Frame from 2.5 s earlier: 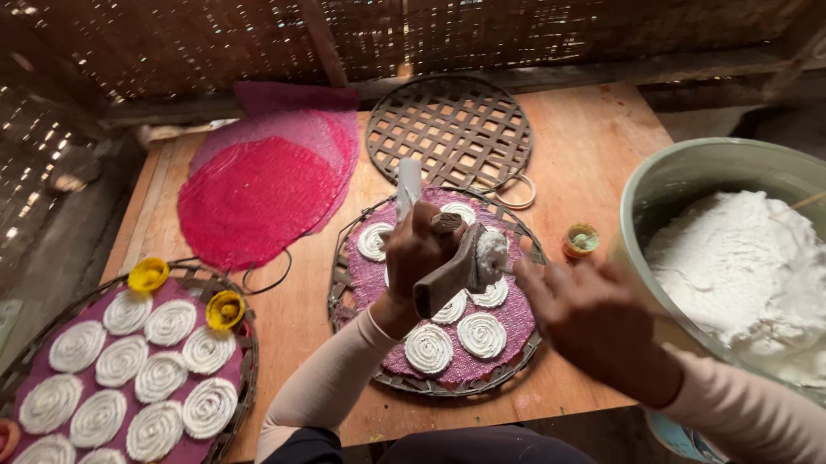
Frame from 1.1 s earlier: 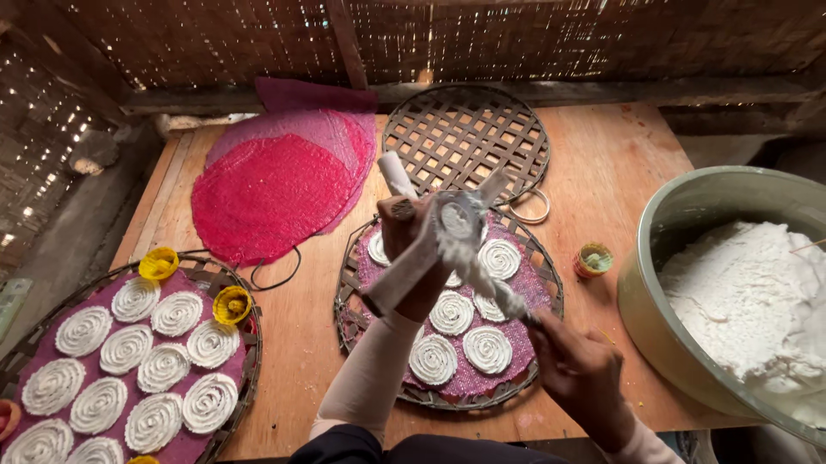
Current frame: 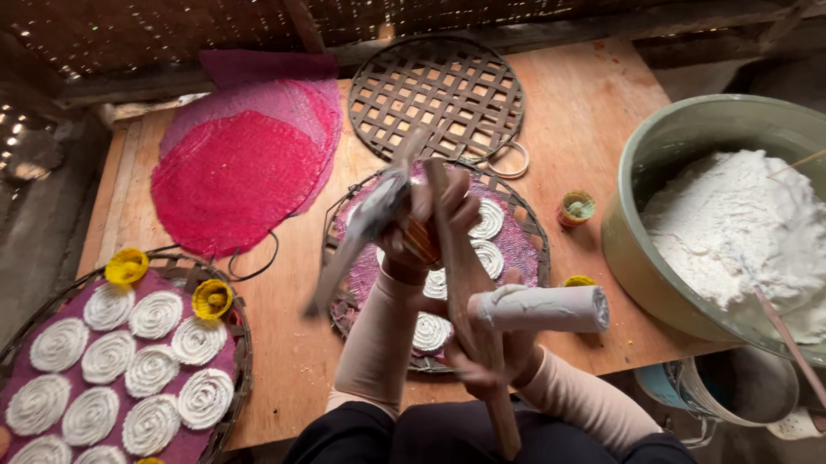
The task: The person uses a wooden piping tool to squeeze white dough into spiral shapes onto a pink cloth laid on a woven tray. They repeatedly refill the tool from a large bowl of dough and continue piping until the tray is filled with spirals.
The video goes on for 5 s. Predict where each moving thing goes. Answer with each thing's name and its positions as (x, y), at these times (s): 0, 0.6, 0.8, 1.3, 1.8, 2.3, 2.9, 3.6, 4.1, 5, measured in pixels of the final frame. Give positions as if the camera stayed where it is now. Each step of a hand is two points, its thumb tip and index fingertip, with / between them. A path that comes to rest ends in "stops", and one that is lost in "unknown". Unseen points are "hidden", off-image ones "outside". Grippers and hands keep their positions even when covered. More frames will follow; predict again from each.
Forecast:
wooden plunger with white piston: (480, 307) (502, 265) (476, 290) (438, 238) (500, 95) (487, 123) stops
dough press barrel with handles and orange nozzle: (378, 213) (395, 304) (416, 328) (386, 245) (527, 95) (511, 114) stops
yellow plastic mold cup: (580, 284) (580, 284) (580, 284) (580, 284) (580, 284) (580, 284) (578, 294) (415, 351) (367, 313) (348, 245)
blue plastic mold cup: hidden hidden hidden hidden hidden hidden (573, 311) (404, 361) (390, 350) (367, 332)
left hand: (385, 235)/(419, 220) (440, 316)/(424, 285) (452, 346)/(435, 320) (366, 288)/(332, 277) (331, 350)/(317, 343) (353, 331)/(325, 317) (363, 314)/(354, 302) (379, 353)/(411, 331) (299, 390)/(328, 366) (303, 381)/(336, 358)
right hand: (523, 299)/(483, 309) (500, 319)/(519, 223) (478, 350)/(486, 257) (472, 319)/(437, 295) (515, 140)/(551, 104) (499, 170)/(505, 159) (586, 284)/(577, 275) (409, 339)/(391, 328) (350, 301)/(343, 297) (336, 250)/(322, 230)

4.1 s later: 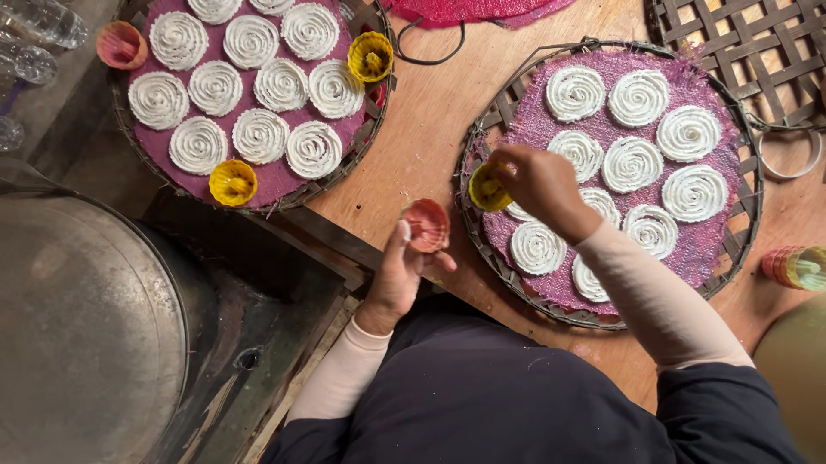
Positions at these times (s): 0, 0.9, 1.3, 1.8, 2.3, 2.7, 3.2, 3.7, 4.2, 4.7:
woven tray with purple cloth and dough spirals: (610, 184) (610, 184) (610, 184) (610, 184) (610, 184) (610, 184) (600, 203) (601, 200) (405, 79) (213, 49)
yellow plastic mold cup: (490, 187) (520, 98) (511, 102) (511, 102) (511, 102) (511, 102) (511, 102) (502, 85) (232, 2) (65, 46)
blue plastic mold cup: (486, 238) (474, 202) (474, 202) (474, 202) (474, 202) (474, 202) (474, 202) (471, 203) (264, 166) (139, 150)
red plastic mold cup: (425, 226) (436, 226) (557, 195) (752, 160) (755, 207) (645, 309) (645, 309) (669, 309) (525, 171) (329, 61)
green plastic mold cup: hidden hidden (543, 187) (738, 153) (749, 159) (749, 159) (749, 159) (733, 138) outside outside
left hand: (401, 222)/(435, 217) (411, 217)/(448, 217) (485, 240)/(498, 213) (452, 206)/(454, 207) (454, 178)/(454, 184) (470, 146)/(460, 120) (474, 151)/(459, 134) (465, 137)/(446, 130) (201, 90)/(215, 120) (65, 89)/(97, 112)
right hand: (493, 169)/(489, 159) (523, 102)/(531, 67) (557, 195)/(546, 180) (775, 154)/(784, 149) (792, 205)/(786, 202) (691, 303)/(699, 289) (729, 257)/(734, 240) (744, 243)/(751, 223) (603, 53)/(592, 34) outside

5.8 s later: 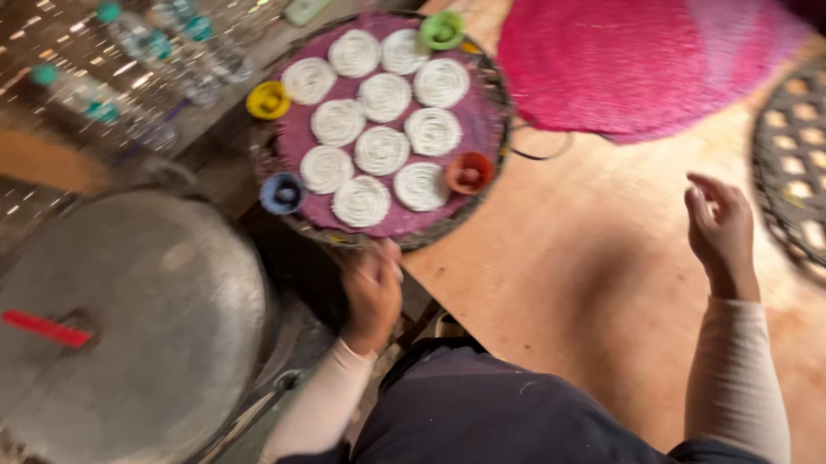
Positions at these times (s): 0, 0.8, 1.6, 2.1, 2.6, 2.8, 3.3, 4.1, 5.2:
left hand: (388, 253)/(394, 266) (575, 387)/(572, 368) (672, 416)/(685, 406) outside outside outside outside outside (731, 463)/(712, 398)
right hand: (689, 192)/(689, 179) outside outside (671, 370)/(607, 387) (685, 362)/(619, 380) (658, 374)/(595, 384) (672, 366)/(607, 381) (716, 445)/(642, 395) (764, 435)/(718, 373)

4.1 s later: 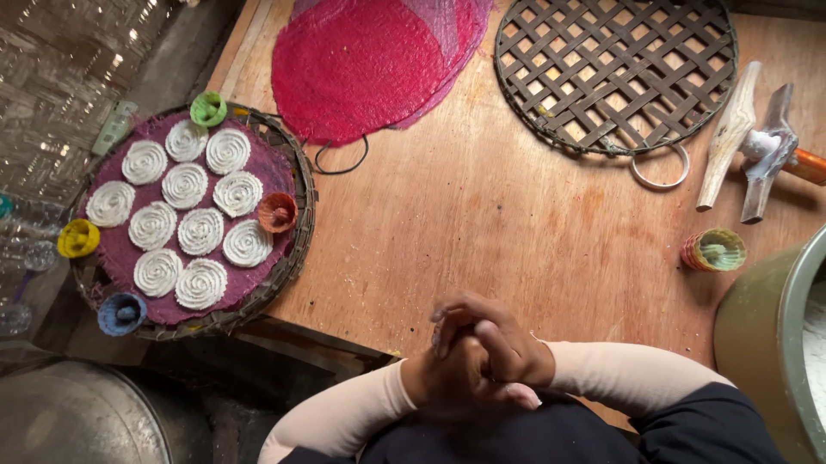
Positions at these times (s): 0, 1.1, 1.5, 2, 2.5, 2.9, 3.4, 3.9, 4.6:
empty woven lattice tray: (614, 61) (614, 61) (614, 61) (614, 61) (614, 61) (614, 43) (560, 155) (522, 245) (546, 256)
bright pink round mesh cloth: (357, 71) (357, 71) (357, 71) (357, 71) (357, 71) (357, 71) (357, 71) (357, 71) (353, 54)
left hand: (528, 404)/(508, 367) (501, 336)/(487, 288) (542, 438)/(507, 409) (507, 370)/(516, 352) (481, 284)/(458, 246) (410, 317)/(398, 339) (457, 329)/(414, 271) (443, 293)/(411, 250) (452, 290)/(415, 250)
right hand: (482, 328)/(437, 315) (513, 300)/(477, 265) (478, 352)/(446, 378) (474, 442)/(469, 397) (480, 292)/(486, 268) (577, 117)/(605, 90) (555, 254)/(561, 216) (546, 292)/(541, 260) (427, 85)/(431, 90)

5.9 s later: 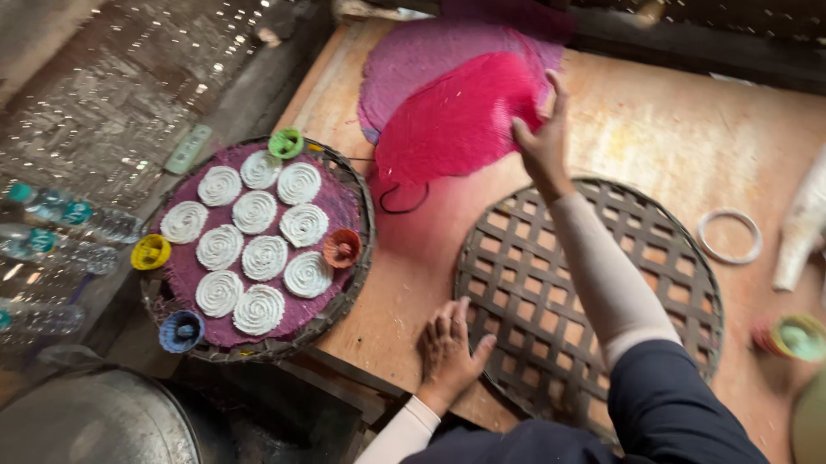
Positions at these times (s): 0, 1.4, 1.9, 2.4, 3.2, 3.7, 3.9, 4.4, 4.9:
wooden plunger with white piston: (805, 222) (805, 222) outside outside (527, 253) (513, 245) (507, 246) (502, 247) (495, 243)
dough press barrel with handles and orange nozzle: outside outside outside (818, 247) (485, 251) (475, 241) (468, 240) (463, 239) (459, 232)
bright pink round mesh cloth: (458, 119) (574, 315) (580, 301) stops
left hand: (492, 340)/(462, 299) (469, 332)/(461, 323) (470, 322)/(464, 329) (499, 268)/(491, 229) (431, 194)/(461, 199) (422, 198)/(440, 207) (410, 201)/(429, 211) (402, 200)/(417, 213) (392, 196)/(407, 212)
right hand: (515, 123)/(546, 75) (671, 281)/(695, 253) (774, 265)/outside (798, 318)/(785, 289) (594, 309)/(584, 339) (570, 289)/(588, 327) (569, 291)/(580, 332) (567, 296)/(586, 330) (556, 293)/(582, 320)

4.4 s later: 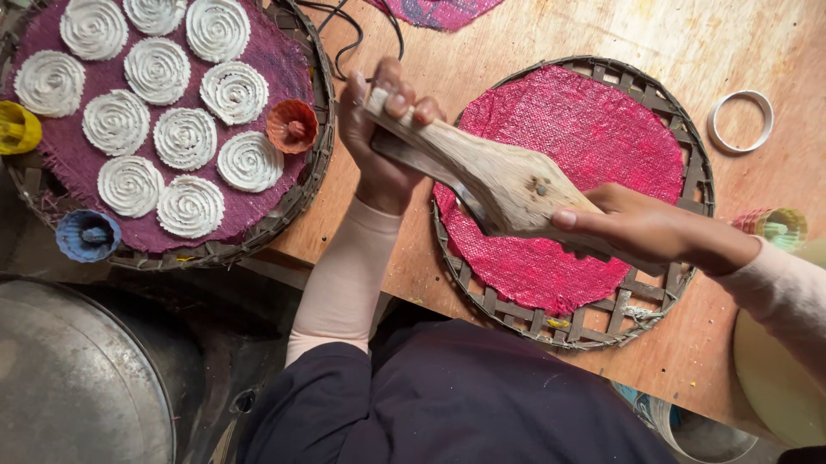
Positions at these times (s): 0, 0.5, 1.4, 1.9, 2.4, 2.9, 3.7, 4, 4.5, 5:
wooden plunger with white piston: (514, 183) (505, 180) (534, 204) (553, 195) (551, 168) (570, 148) (558, 105) (534, 102) (550, 94) (551, 92)
dough press barrel with handles and orange nozzle: (478, 206) (473, 206) (505, 209) (517, 210) (518, 182) (529, 158) (522, 126) (505, 123) (517, 118) (521, 119)
left hand: (356, 77)/(380, 100) (341, 70)/(364, 98) (381, 91)/(399, 119) (511, 152)/(513, 142) (488, 155)/(486, 171) (473, 178)/(465, 176) outside/(461, 15) (421, 6)/(434, 39) outside/(432, 34) outside/(423, 39)
right hand: (562, 215)/(570, 243) (552, 214)/(568, 234) (570, 238)/(585, 246) (589, 243)/(580, 227) (583, 218)/(575, 209) (596, 201)/(586, 204) (606, 133)/(598, 185) (577, 125)/(584, 179) (592, 120)/(613, 174) (592, 123)/(620, 172)

